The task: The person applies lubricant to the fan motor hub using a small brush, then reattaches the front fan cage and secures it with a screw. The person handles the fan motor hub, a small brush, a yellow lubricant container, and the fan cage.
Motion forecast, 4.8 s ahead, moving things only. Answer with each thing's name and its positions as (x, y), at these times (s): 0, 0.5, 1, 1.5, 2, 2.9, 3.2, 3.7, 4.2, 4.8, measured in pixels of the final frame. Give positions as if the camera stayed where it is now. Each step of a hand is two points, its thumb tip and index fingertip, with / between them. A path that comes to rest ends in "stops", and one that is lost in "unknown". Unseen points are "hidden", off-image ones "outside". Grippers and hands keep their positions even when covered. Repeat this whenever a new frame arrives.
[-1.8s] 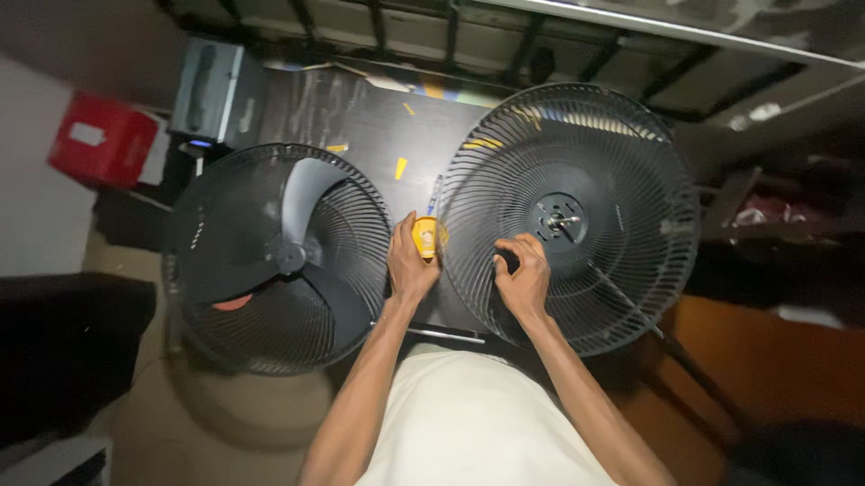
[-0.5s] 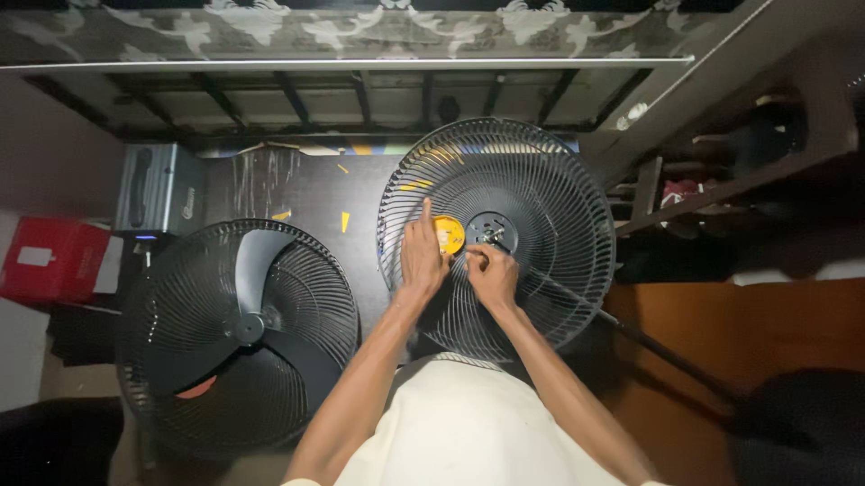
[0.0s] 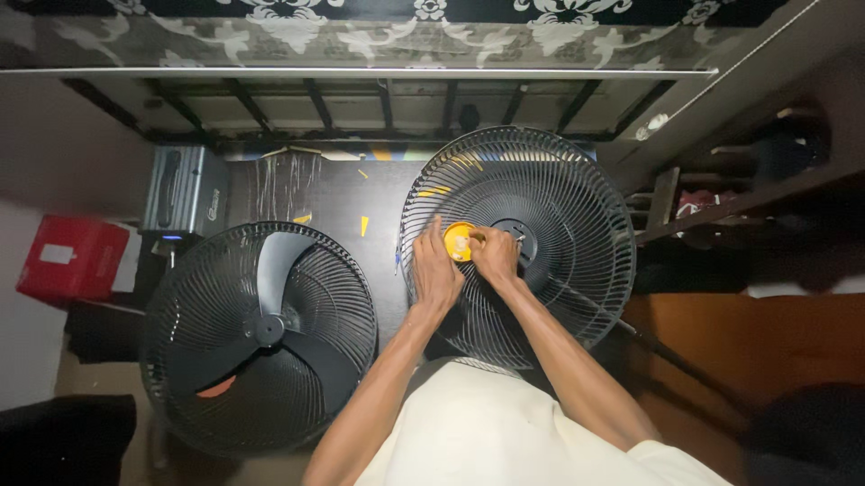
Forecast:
small metal screw: hidden (487, 265) (530, 283) (537, 283) hidden hidden hidden hidden hidden hidden
left hand: (448, 261)/(437, 220) (480, 263)/(482, 264) (526, 277)/(531, 284) (532, 274)/(535, 276) (524, 281)/(510, 272) stops
right hand: (471, 241)/(474, 231) (493, 265)/(495, 263) (537, 281)/(534, 278) (546, 267)/(542, 267) (545, 260)/(544, 258) stops

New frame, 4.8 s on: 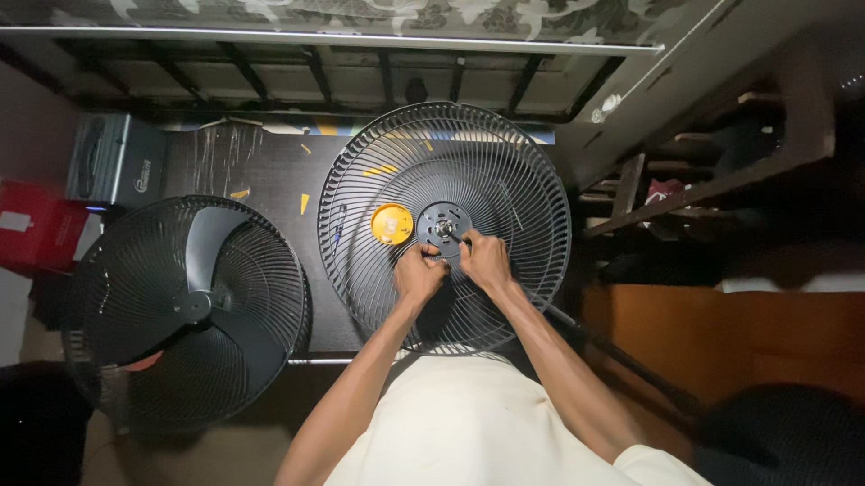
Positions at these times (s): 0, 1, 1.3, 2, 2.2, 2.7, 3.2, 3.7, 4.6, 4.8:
black-handled screwdriver: hidden hidden hidden hidden hidden (561, 228) (471, 225) (488, 243) (486, 228) (484, 228)
left hand: (444, 262)/(434, 253) (454, 262)/(447, 254) (498, 254)/(490, 246) (532, 258)/(525, 250) (537, 255)/(530, 247) (555, 230)/(545, 217) (469, 253)/(464, 246) (465, 260)/(461, 242) (456, 255)/(457, 239) (455, 256)/(457, 240)
right hand: (462, 244)/(466, 238) (463, 235)/(469, 239) (564, 219)/(563, 217) (531, 226)/(529, 228) (543, 224)/(542, 226) (562, 232)/(560, 232) (477, 274)/(474, 264) (478, 254)/(478, 245) (478, 230)/(481, 223) (474, 232)/(482, 223)

